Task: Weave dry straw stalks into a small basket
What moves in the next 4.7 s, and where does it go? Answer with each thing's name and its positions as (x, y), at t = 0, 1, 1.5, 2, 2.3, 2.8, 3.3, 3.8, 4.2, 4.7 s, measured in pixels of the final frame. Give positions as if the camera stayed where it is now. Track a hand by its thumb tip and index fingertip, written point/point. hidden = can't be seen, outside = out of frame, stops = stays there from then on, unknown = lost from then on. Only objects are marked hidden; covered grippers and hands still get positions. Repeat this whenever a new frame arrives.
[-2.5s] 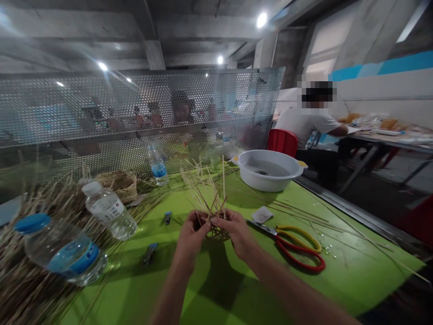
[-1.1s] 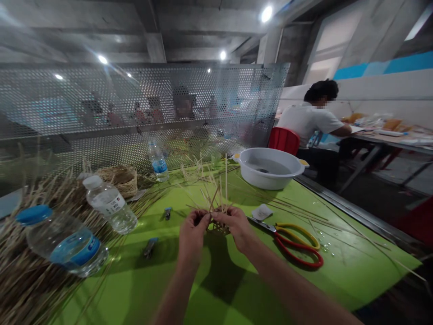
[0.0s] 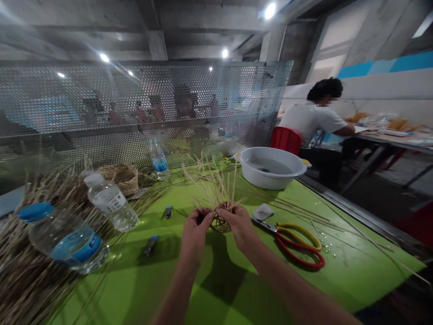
left hand: (214, 212)/(212, 213) (211, 213)/(206, 215) (211, 218)/(206, 219) (212, 220)/(208, 222) (213, 218)/(210, 221) (212, 214)/(211, 217) (212, 212)/(211, 215) (211, 213)/(211, 217) (215, 214)/(214, 218) (213, 215)/(211, 216)
right hand: (216, 211)/(218, 213) (212, 217)/(214, 216) (210, 220)/(215, 220) (210, 223)/(214, 223) (210, 219)/(215, 218) (212, 215)/(216, 215) (214, 214)/(215, 212) (213, 214)/(214, 211) (214, 211)/(217, 212) (213, 214)/(216, 213)

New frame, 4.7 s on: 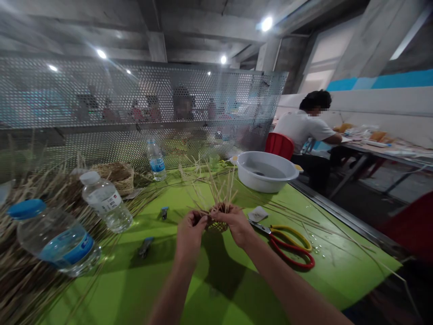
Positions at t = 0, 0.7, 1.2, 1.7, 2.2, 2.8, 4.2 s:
left hand: (210, 216)/(208, 217) (211, 216)/(208, 217) (210, 215)/(199, 213) (213, 221)/(212, 221) (213, 216)/(209, 213) (213, 218)/(208, 219) (216, 216)/(213, 217)

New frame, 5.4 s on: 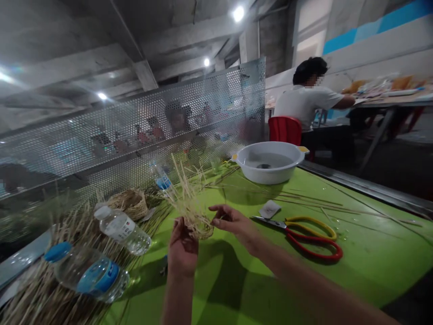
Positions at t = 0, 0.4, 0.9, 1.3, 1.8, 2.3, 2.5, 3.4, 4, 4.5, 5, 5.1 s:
partly woven straw basket: (198, 224) (197, 226) (199, 227) (204, 228) (200, 224) (213, 228) stops
left hand: (184, 221)/(182, 218) (185, 222)/(183, 217) (190, 218)/(186, 222) (194, 222)/(192, 225) (192, 221)/(189, 221) (208, 222)/(209, 219) (209, 223)/(208, 220) (211, 224)/(212, 222) (190, 218)/(189, 217) (201, 221)/(206, 218) (204, 227)/(205, 225) (204, 228)/(204, 227)
right hand: (213, 221)/(211, 209) (209, 232)/(198, 225) (209, 229)/(203, 230) (211, 224)/(205, 228) (216, 214)/(218, 213) (215, 223)/(210, 215) (215, 223)/(210, 216) (216, 225)/(213, 224) (218, 218)/(222, 218) (220, 217)/(225, 213) stops

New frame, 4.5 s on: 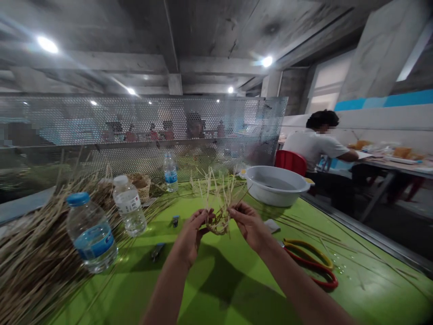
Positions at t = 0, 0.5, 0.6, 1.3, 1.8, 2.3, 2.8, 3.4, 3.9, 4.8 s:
left hand: (209, 211)/(212, 212) (213, 215)/(211, 216) (213, 216)/(210, 217) (211, 213)/(206, 216) (215, 214)/(210, 219) (217, 217)/(214, 221) (214, 213)/(209, 212) (215, 213)/(211, 212) (219, 215)/(217, 215) (220, 215)/(218, 218)
right hand: (229, 211)/(233, 210) (231, 212)/(235, 210) (232, 212)/(236, 210) (231, 213)/(234, 212) (226, 218)/(229, 219) (225, 219)/(228, 218) (228, 219)/(230, 218) (227, 219)/(232, 219) (224, 222)/(227, 221) (223, 217)/(225, 218)

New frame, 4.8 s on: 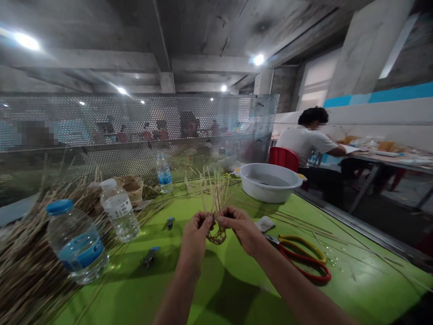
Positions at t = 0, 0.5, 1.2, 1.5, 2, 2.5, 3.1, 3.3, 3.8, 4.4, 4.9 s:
left hand: (214, 216)/(213, 219) (216, 217)/(213, 222) (213, 216)/(211, 220) (213, 216)/(210, 221) (211, 214)/(210, 219) (213, 216)/(212, 221) (214, 220)/(211, 218) (216, 222)/(211, 223) (210, 215)/(208, 221) (207, 213)/(202, 218) (217, 222)/(209, 220)

